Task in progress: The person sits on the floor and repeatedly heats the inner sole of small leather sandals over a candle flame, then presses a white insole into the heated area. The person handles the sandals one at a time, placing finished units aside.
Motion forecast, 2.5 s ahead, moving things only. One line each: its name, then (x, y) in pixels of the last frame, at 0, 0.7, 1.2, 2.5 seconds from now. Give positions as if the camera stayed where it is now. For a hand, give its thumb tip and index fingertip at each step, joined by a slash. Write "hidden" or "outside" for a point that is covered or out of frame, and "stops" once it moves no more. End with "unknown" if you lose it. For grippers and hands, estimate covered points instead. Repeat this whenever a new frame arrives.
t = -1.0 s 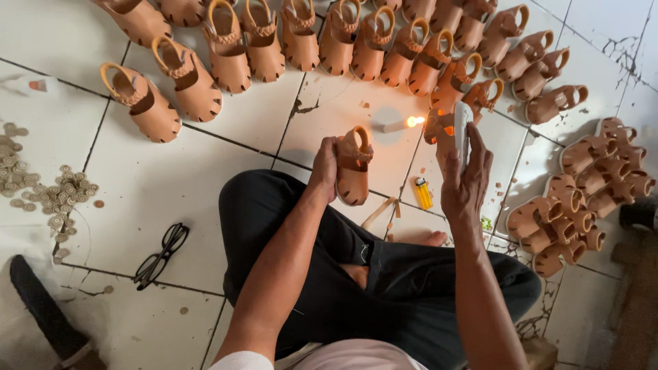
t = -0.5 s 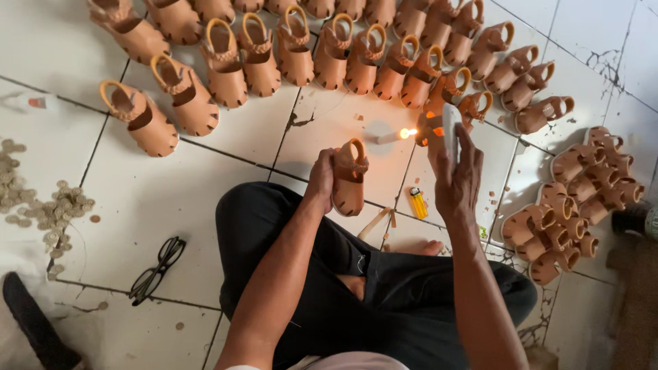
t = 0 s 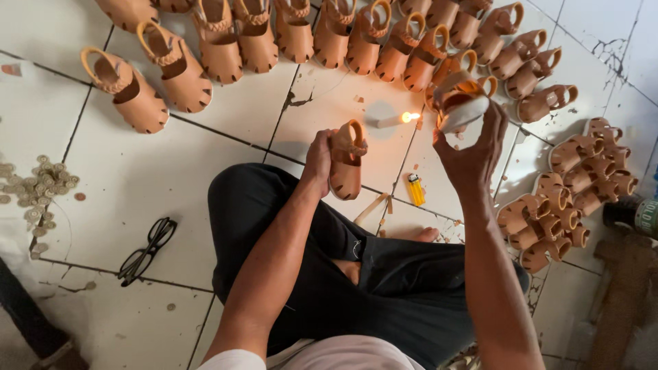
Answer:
small tan leather sandal: (347, 161) (336, 156) (328, 157) (328, 157)
small tan leather sandal: (460, 105) (446, 109) (412, 168) (387, 271)
left hand: (329, 128)/(347, 133) (321, 124)/(323, 120) (403, 191)/(391, 148) (385, 231)/(417, 254)
right hand: (438, 131)/(480, 99) (436, 137)/(471, 102) (405, 213)/(461, 152) (435, 259)/(421, 255)

